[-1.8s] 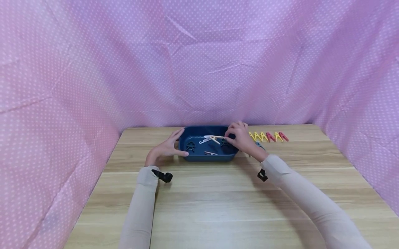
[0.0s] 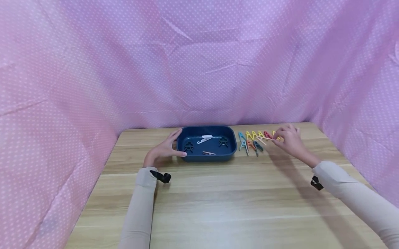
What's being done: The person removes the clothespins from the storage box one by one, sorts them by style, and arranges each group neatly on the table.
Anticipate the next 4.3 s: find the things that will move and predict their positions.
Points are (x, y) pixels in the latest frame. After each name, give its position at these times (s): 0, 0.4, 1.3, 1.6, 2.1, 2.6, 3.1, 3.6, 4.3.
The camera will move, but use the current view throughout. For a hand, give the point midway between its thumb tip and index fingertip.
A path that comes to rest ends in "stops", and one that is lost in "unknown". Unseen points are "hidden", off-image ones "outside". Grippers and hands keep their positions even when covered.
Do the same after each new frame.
right hand: (273, 141) (278, 146) (275, 149) (274, 151) (273, 153) (271, 152) (266, 143) (244, 135) (218, 138)

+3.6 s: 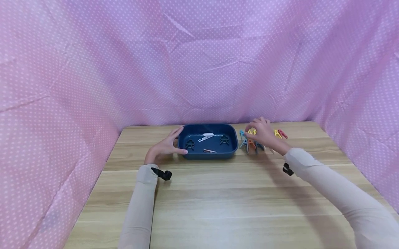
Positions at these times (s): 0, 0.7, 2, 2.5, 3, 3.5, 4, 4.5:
pale pink clothespin: (209, 151) (209, 151) (211, 151) (212, 150) (212, 150) (217, 148) (219, 144) (225, 139)
right hand: (246, 134) (219, 136) (205, 149) (205, 150) (209, 146) (216, 145) (217, 141) (227, 134)

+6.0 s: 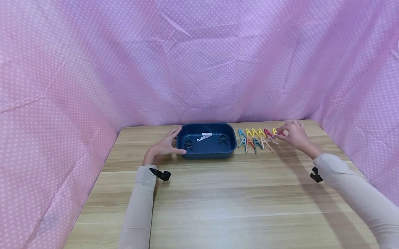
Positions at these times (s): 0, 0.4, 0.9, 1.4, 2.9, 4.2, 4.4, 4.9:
right hand: (278, 137) (278, 138) (282, 141) (282, 145) (278, 148) (236, 133) (225, 131) (209, 133)

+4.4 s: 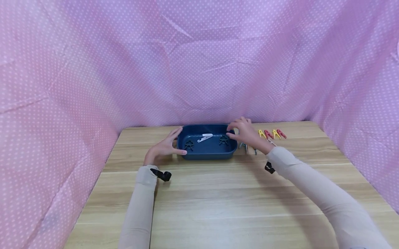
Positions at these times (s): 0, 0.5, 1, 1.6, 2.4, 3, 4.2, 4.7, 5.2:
white clothespin: (206, 137) (206, 137) (205, 138) (204, 139) (206, 137) (207, 140) (208, 140) (213, 137) (228, 132)
right hand: (226, 133) (210, 135) (204, 137) (203, 139) (206, 139) (207, 143) (206, 142) (213, 136) (229, 132)

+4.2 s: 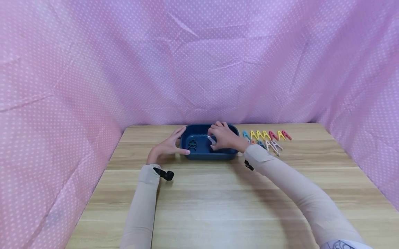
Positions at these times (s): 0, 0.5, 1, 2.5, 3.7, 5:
white clothespin: (212, 140) (217, 137) (232, 133) (288, 142) (286, 146) (285, 147)
right hand: (209, 142) (217, 137) (233, 133) (292, 143) (290, 153) (278, 136)

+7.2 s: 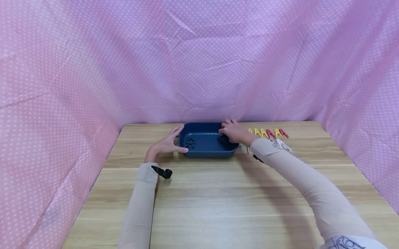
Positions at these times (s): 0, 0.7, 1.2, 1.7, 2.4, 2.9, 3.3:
black claw-style clip: (224, 140) (220, 140) (218, 141) (216, 141) (228, 135) (240, 131) (249, 139)
right hand: (223, 138) (217, 143) (215, 145) (214, 146) (226, 136) (245, 132) (256, 140)

